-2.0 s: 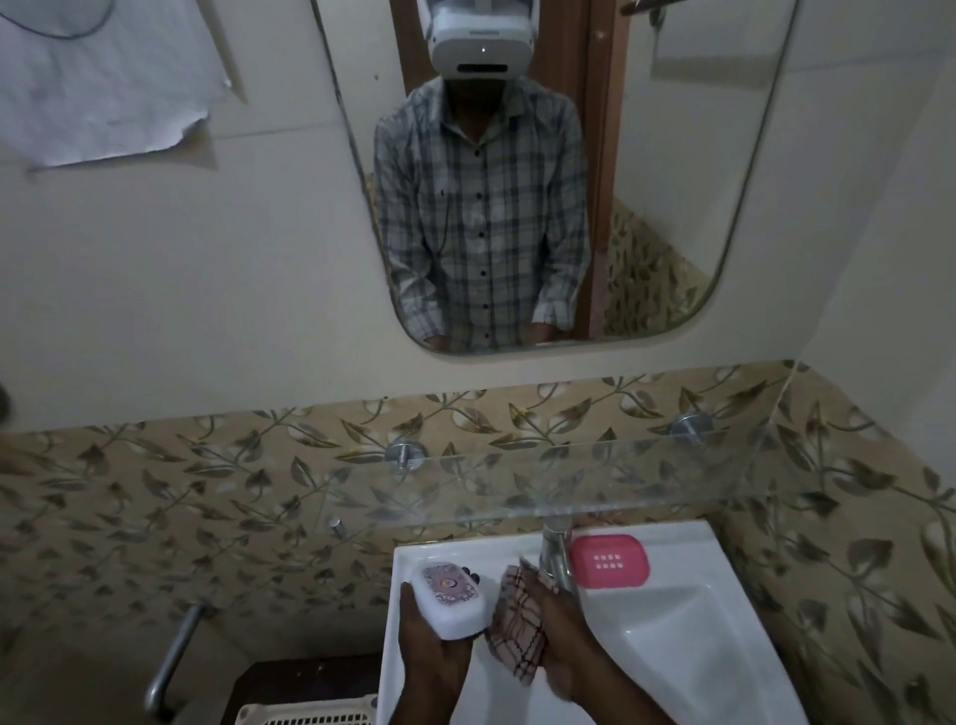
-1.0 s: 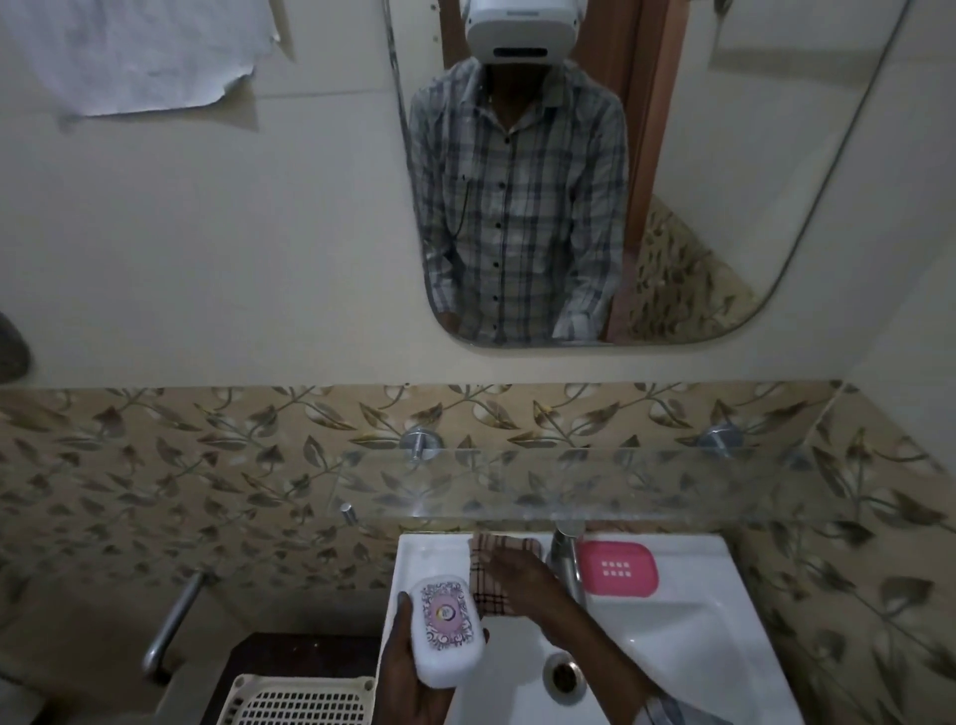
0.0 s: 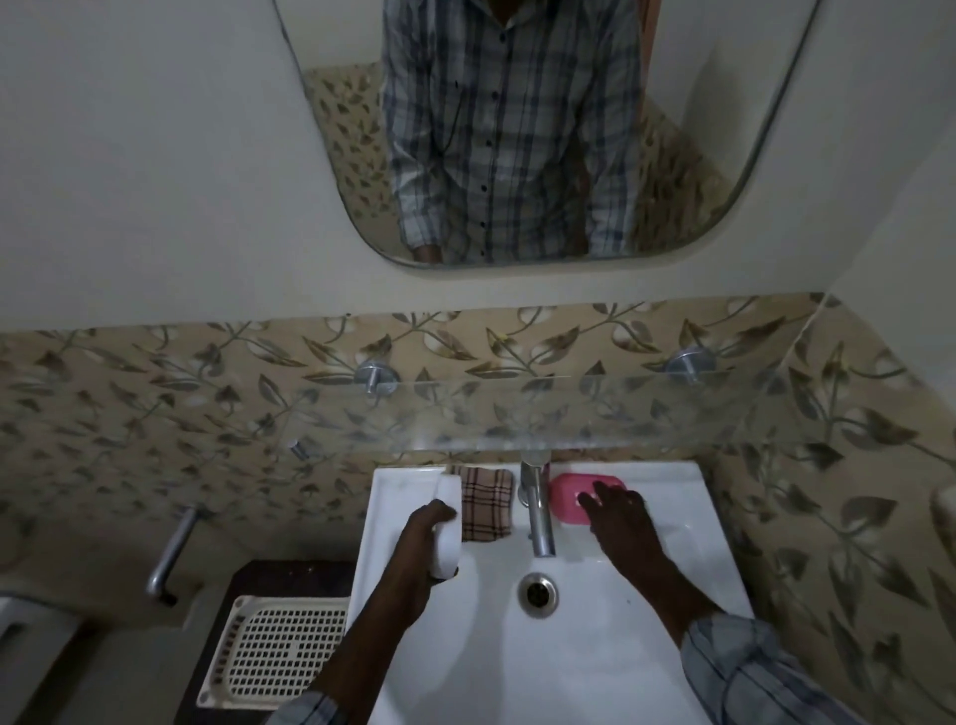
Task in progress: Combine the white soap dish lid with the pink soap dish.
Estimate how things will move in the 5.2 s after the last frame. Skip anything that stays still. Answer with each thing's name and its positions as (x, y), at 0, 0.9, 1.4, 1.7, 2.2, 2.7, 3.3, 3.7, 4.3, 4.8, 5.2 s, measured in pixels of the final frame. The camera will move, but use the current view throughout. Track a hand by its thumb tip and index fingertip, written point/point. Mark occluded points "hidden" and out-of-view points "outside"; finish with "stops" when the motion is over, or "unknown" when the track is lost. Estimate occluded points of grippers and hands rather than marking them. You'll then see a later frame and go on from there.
white soap dish lid: (447, 523) (487, 546) (486, 545) (484, 545) (483, 545) (465, 544) (495, 557) (495, 547) (497, 535) (515, 517) (527, 411)
pink soap dish: (583, 496) (521, 550) (507, 548) (502, 548) (505, 554) (537, 534) (521, 544) (518, 549) (524, 542) (513, 559) (529, 450)
left hand: (453, 515)/(461, 521) (505, 555)/(503, 529) (504, 550)/(500, 522) (502, 550)/(500, 523) (501, 552)/(499, 523) (483, 539)/(485, 518) (516, 553)/(504, 522) (510, 540)/(502, 513) (489, 520)/(502, 512) (482, 535)/(472, 520) (485, 416)/(478, 397)
right hand: (604, 549)/(591, 508) (501, 569)/(505, 543) (488, 559)/(493, 538) (484, 563)/(489, 540) (485, 573)/(492, 544) (528, 563)/(553, 509) (511, 539)/(523, 505) (509, 539)/(513, 510) (518, 514)/(515, 496) (559, 520)/(559, 518) (577, 417)/(581, 406)

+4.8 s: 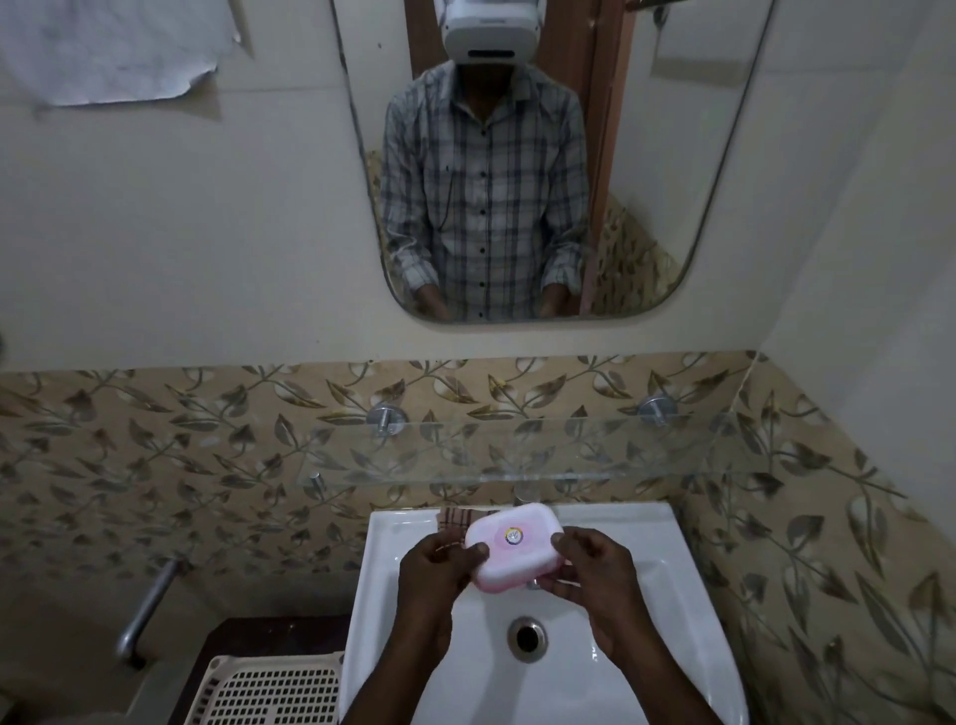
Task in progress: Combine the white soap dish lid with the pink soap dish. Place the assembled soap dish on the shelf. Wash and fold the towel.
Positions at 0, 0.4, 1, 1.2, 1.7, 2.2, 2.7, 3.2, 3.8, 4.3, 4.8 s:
white soap dish lid: (514, 543) (526, 443) (527, 429) stops
pink soap dish: (512, 583) (528, 478) (529, 461) stops
plaid towel: (460, 522) (460, 522) (460, 522) (460, 522) (467, 538) (457, 551) (461, 562) (456, 571) (480, 556) (426, 562) (427, 562)
left hand: (486, 557)/(475, 546) (492, 446)/(485, 431) (493, 417)/(487, 419) (435, 437)/(458, 452) (459, 550)/(460, 560) (468, 543)/(461, 561) (444, 557)/(443, 557) (448, 571)/(468, 559) (468, 590)/(478, 597) (435, 550)/(450, 554) (401, 560)/(414, 549)
right hand: (553, 543)/(552, 542) (569, 447)/(571, 439) (565, 428)/(574, 432) (588, 439)/(591, 433) (504, 578)/(496, 564) (485, 557)/(478, 542) (485, 557)/(470, 541) (502, 547)/(504, 538) (495, 577)/(498, 565) (430, 605)/(436, 556) (505, 511)/(482, 520)

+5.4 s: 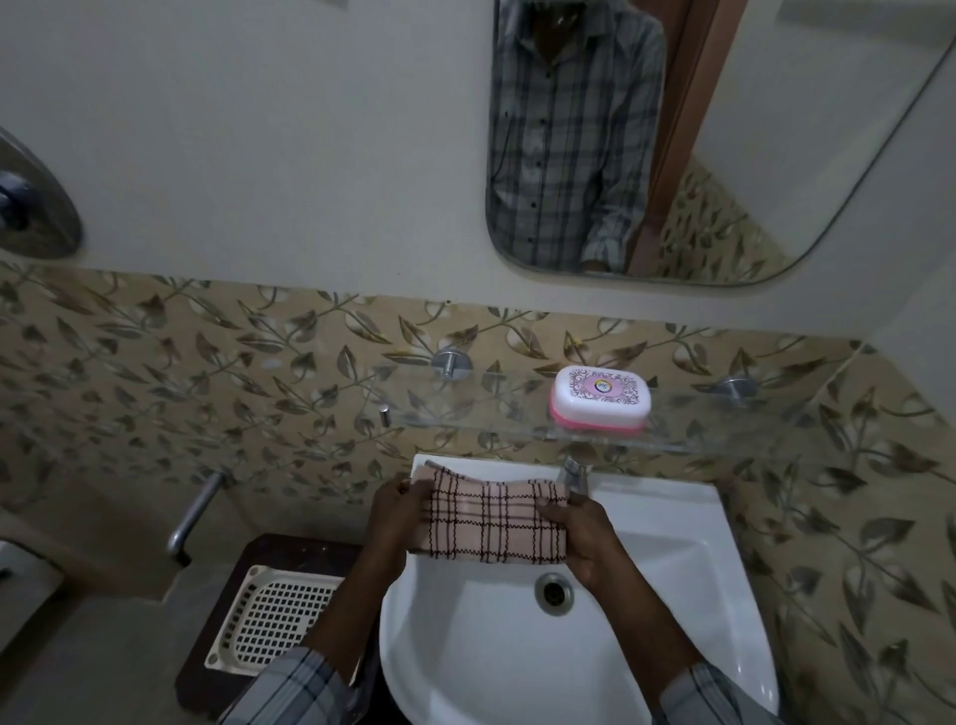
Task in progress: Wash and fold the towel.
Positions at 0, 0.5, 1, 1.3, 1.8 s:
plaid towel: (491, 517) (412, 515) (292, 582) (298, 609) (300, 612)
left hand: (429, 485)/(434, 491) (347, 485)/(349, 489) (233, 584)/(243, 571) (248, 602)/(251, 587) (283, 612)/(287, 612)
right hand: (536, 510)/(536, 499) (461, 496)/(457, 496) (341, 583)/(343, 566) (355, 581)/(360, 590) (318, 634)/(330, 612)

